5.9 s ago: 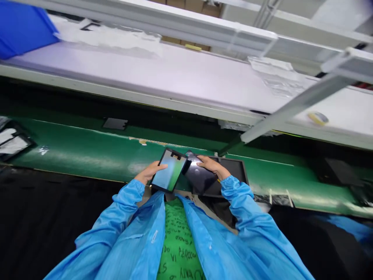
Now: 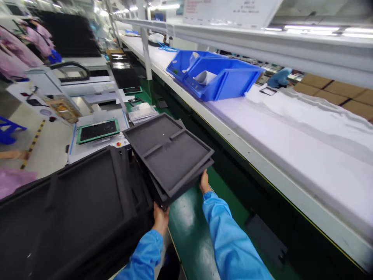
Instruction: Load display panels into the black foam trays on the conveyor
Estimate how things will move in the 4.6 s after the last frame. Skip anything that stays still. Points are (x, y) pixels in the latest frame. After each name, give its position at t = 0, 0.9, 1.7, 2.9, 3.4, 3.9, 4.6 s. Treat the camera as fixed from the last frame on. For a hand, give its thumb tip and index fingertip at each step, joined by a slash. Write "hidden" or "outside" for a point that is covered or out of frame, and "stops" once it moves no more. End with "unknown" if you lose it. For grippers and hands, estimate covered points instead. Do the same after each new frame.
glossy black display panel: (266, 240) (281, 259) outside hidden hidden (212, 249) outside
silver-backed display panel: hidden hidden hidden (190, 137) hidden hidden outside
left hand: (156, 202)/(158, 198) (183, 209)/(186, 204) outside unknown
right hand: (204, 166)/(198, 168) (280, 277)/(273, 254) outside (196, 146)/(200, 145) unknown

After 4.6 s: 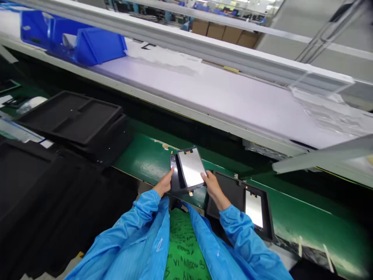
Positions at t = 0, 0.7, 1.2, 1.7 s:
silver-backed display panel: (191, 167) (218, 210) (224, 194) (227, 196)
left hand: (176, 167)/(180, 173) (219, 211)/(216, 207) (217, 204)/(212, 194) (208, 209)/(206, 201)
right hand: (201, 173)/(201, 174) (221, 215)/(221, 213) (228, 199)/(229, 198) (227, 207)/(229, 201)

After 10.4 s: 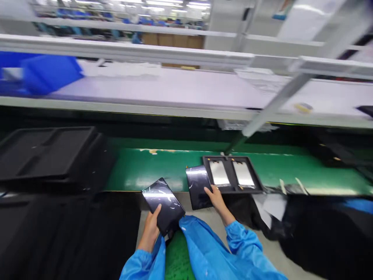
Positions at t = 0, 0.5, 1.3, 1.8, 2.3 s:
film-covered black display panel: (163, 205) (218, 187) (220, 175) stops
film-covered black display panel: (199, 187) (251, 189) (244, 175) stops
left hand: (162, 204)/(161, 202) (220, 184)/(214, 184) (219, 173)/(213, 171) (217, 176)/(211, 172) (218, 176)/(211, 172)
right hand: (205, 186)/(204, 186) (260, 191)/(258, 192) (246, 185)/(242, 181) (227, 182)/(224, 177) unknown

